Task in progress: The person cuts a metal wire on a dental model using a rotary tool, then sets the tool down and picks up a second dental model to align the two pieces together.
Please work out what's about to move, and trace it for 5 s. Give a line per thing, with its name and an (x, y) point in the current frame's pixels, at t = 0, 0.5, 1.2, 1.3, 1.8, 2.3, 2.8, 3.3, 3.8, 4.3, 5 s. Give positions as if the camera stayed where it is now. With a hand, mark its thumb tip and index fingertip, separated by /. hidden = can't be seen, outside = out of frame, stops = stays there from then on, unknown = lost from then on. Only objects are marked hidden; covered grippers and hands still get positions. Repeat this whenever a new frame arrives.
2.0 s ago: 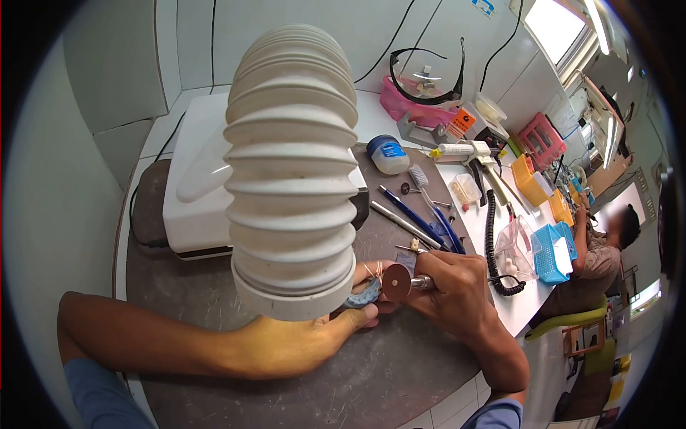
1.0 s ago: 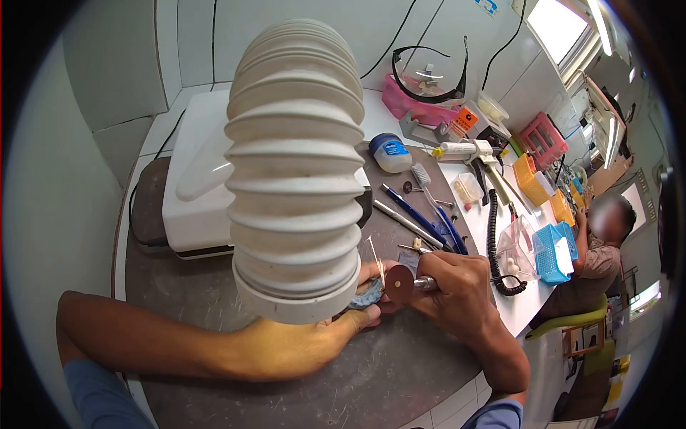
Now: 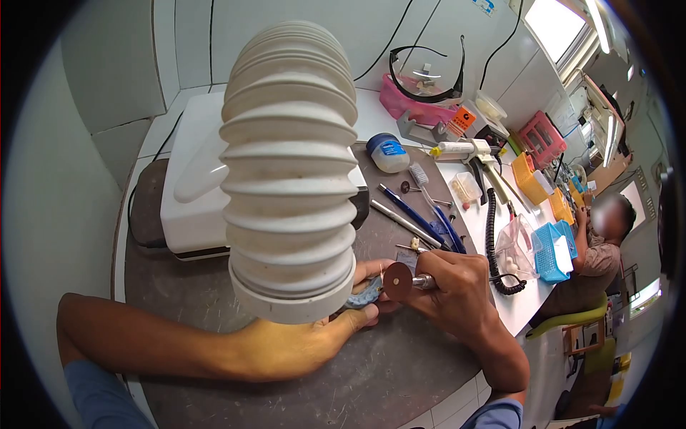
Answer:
rotary tool with cutting disc: (423, 282) (424, 281) (424, 282) (424, 283) (426, 281) (424, 281) (426, 282) (424, 283) (438, 279) (472, 219) (441, 231)
left hand: (368, 311)/(384, 270) (368, 309)/(381, 268) (368, 311)/(382, 272) (368, 311)/(382, 271) (370, 311)/(383, 267) (369, 311)/(384, 272) (369, 311)/(383, 269) (369, 312)/(384, 271) (379, 308)/(386, 273) (356, 311)/(393, 267) (375, 317)/(375, 295)
right hand: (386, 292)/(426, 281) (386, 291)/(426, 281) (386, 292)/(426, 282) (386, 294)/(426, 282) (387, 291)/(428, 281) (386, 292)/(425, 281) (388, 294)/(425, 280) (387, 294)/(426, 282) (393, 290)/(435, 276) (461, 221)/(474, 210) (440, 242)/(439, 211)

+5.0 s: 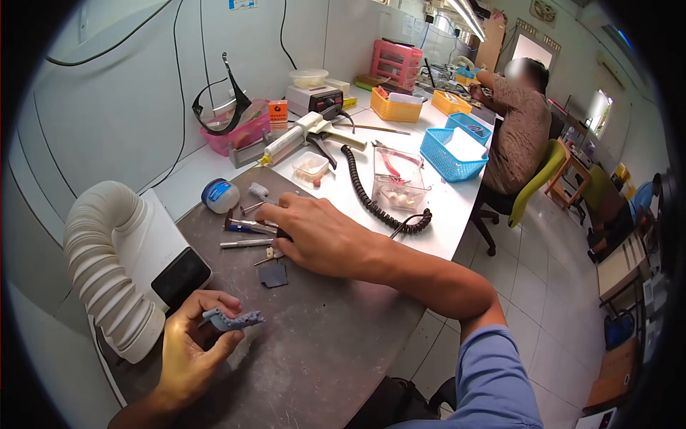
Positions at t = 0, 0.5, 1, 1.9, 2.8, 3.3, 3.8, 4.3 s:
rotary tool with cutting disc: (274, 231) (275, 246) (268, 244) (265, 250) (298, 260) stops
blue dental model with metal wire: (233, 321) (234, 311) (228, 308) (230, 311) (230, 312) (237, 312) (243, 312) (233, 304)
left hand: (245, 334)/(231, 319) (233, 324)/(227, 298) (227, 318)/(226, 287) (228, 316)/(216, 280) (229, 318)/(217, 281) (242, 320)/(225, 281) (247, 318)/(222, 280) (238, 311)/(219, 273)
right hand: (279, 240)/(265, 216) (274, 259)/(262, 231) (271, 256)/(266, 231) (268, 269)/(266, 244) (330, 168)/(316, 156) (465, 134)/(459, 132) (443, 151)/(440, 149) (454, 124)/(446, 126)

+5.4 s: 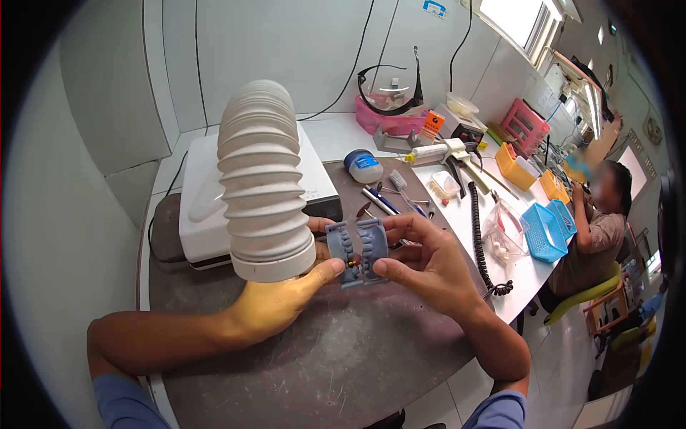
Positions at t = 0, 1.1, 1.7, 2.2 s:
left hand: (339, 260)/(330, 227) (343, 269)/(334, 228) (347, 269)/(338, 225) (348, 275)/(332, 229)

